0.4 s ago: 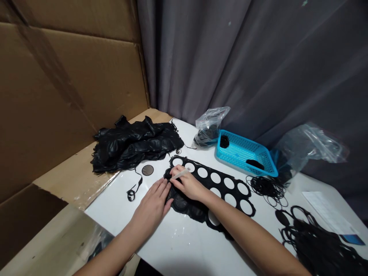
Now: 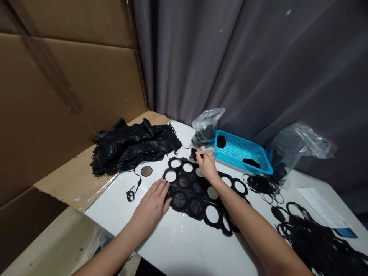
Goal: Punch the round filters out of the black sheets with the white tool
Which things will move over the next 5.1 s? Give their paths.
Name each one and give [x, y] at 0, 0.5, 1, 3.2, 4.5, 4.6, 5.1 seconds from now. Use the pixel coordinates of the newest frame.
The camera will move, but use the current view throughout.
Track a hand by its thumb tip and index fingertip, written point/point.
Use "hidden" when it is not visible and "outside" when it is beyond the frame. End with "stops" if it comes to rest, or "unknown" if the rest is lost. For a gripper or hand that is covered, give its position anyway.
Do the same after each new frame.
white tool: [206, 151] [197, 176] hidden hidden outside outside outside
black sheet with round holes: [202, 195] [203, 193] [204, 192] [196, 185] stops
left hand: [172, 197]/[171, 184] [183, 205]/[184, 189] [182, 205]/[185, 189] [186, 157]/[186, 155] [229, 159]/[227, 153] [251, 168]/[247, 161] [292, 268]/[310, 271]
right hand: [196, 153]/[195, 157] [186, 182]/[188, 186] [184, 186]/[181, 189] unknown

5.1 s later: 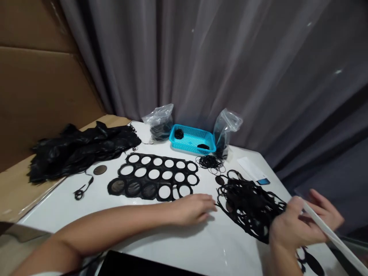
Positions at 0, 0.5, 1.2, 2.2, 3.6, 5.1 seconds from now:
white tool: [333, 238] [195, 196] [196, 174] [158, 189] [142, 186] [126, 185]
black sheet with round holes: [156, 178] [158, 181] [160, 183] [163, 184] stops
left hand: [211, 216]/[221, 214] [137, 209]/[147, 199] [137, 214]/[148, 201] [136, 215]/[146, 202] [123, 217]/[130, 202] [109, 214]/[116, 201]
right hand: [292, 196]/[288, 204] [187, 191]/[186, 197] [182, 178]/[184, 184] [148, 197]/[149, 201] [132, 196]/[134, 198] [114, 195]/[117, 199]

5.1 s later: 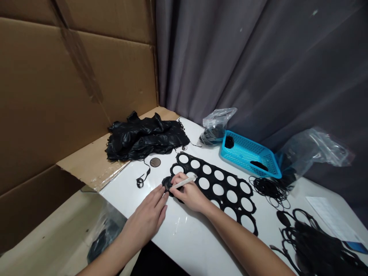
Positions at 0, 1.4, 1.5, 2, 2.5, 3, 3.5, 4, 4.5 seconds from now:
white tool: [183, 182] outside [328, 219] [197, 153] [194, 157] [193, 159] [193, 164] [206, 142] [213, 153]
left hand: [165, 206]/[170, 193] [174, 189]/[176, 181] [179, 181]/[181, 172] [182, 173]/[183, 164] [181, 174]/[184, 164] [181, 174]/[184, 164] [181, 174]/[184, 164] [181, 173]/[184, 165] [183, 171]/[185, 165]
right hand: [172, 188]/[176, 194] [329, 231]/[326, 233] [294, 205]/[288, 206] [187, 158]/[186, 160] [185, 159]/[185, 163] [185, 160]/[183, 162] [185, 163]/[182, 163] [202, 145]/[199, 147] [206, 152]/[207, 156]

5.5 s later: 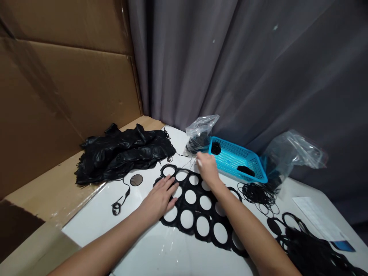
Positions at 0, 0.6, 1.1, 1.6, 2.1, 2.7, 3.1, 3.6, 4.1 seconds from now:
white tool: hidden [208, 181] [207, 183] [209, 173] [225, 184] [216, 194] [249, 175] [268, 182] [240, 188]
black sheet with round holes: [198, 206] [196, 204] [196, 204] [196, 204] [196, 202] [196, 203] [195, 202] [192, 198] [194, 197]
left hand: [176, 197]/[179, 185] [189, 203]/[193, 188] [190, 202]/[193, 188] [189, 202]/[193, 188] [199, 201]/[203, 190] [202, 205]/[206, 191] [201, 205]/[205, 191] [198, 203]/[204, 191] [216, 207]/[219, 193]
right hand: [199, 161]/[196, 163] [197, 183]/[197, 186] [196, 183]/[197, 187] [208, 171]/[204, 172] [214, 184]/[214, 188] [209, 191]/[206, 192] [239, 172]/[238, 177] [258, 178]/[257, 184] [227, 188]/[229, 193]

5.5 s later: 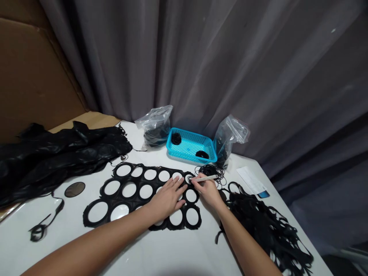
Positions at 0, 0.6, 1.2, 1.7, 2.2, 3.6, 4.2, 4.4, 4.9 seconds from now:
white tool: [204, 178] [201, 186] [226, 173] [220, 184] [213, 185] [206, 175] [207, 196] [195, 214] [221, 199]
flat black ring: [189, 179] [190, 179] [203, 181] [194, 187] [191, 186] [177, 147] stops
left hand: [185, 201]/[188, 186] [183, 201]/[188, 186] [187, 199]/[190, 180] [191, 185]/[190, 170] [187, 179]/[186, 169] [179, 215]/[187, 202] [185, 218]/[191, 201] [184, 217]/[191, 201] [184, 226]/[193, 211]
right hand: [193, 179]/[194, 184] [191, 184]/[190, 187] [211, 174]/[215, 180] [203, 187]/[211, 191] [201, 189]/[206, 189] [192, 179]/[193, 182] [195, 198]/[196, 203] [195, 201]/[191, 201] [207, 199]/[207, 204]

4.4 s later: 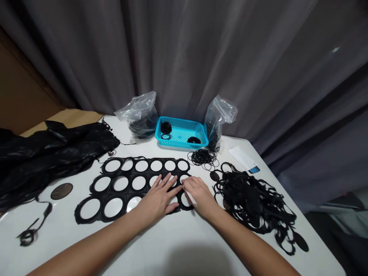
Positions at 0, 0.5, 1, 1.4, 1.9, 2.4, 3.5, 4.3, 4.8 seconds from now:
white tool: [188, 198] [211, 181] [203, 202] [200, 208] [227, 179] [186, 205] [199, 172] [177, 200] [193, 159]
left hand: [178, 203]/[184, 187] [177, 211]/[185, 196] [174, 225]/[185, 211] [173, 223]/[187, 210] [173, 227]/[186, 212] [160, 235]/[169, 215] [161, 227]/[168, 209] [163, 211]/[169, 192] [162, 214]/[167, 193]
right hand: [187, 186]/[183, 187] [198, 182]/[198, 187] [189, 204]/[187, 206] [189, 207]/[187, 212] [214, 177]/[214, 181] [172, 210]/[171, 213] [189, 175]/[190, 180] [171, 192]/[166, 193] [185, 162]/[186, 166]

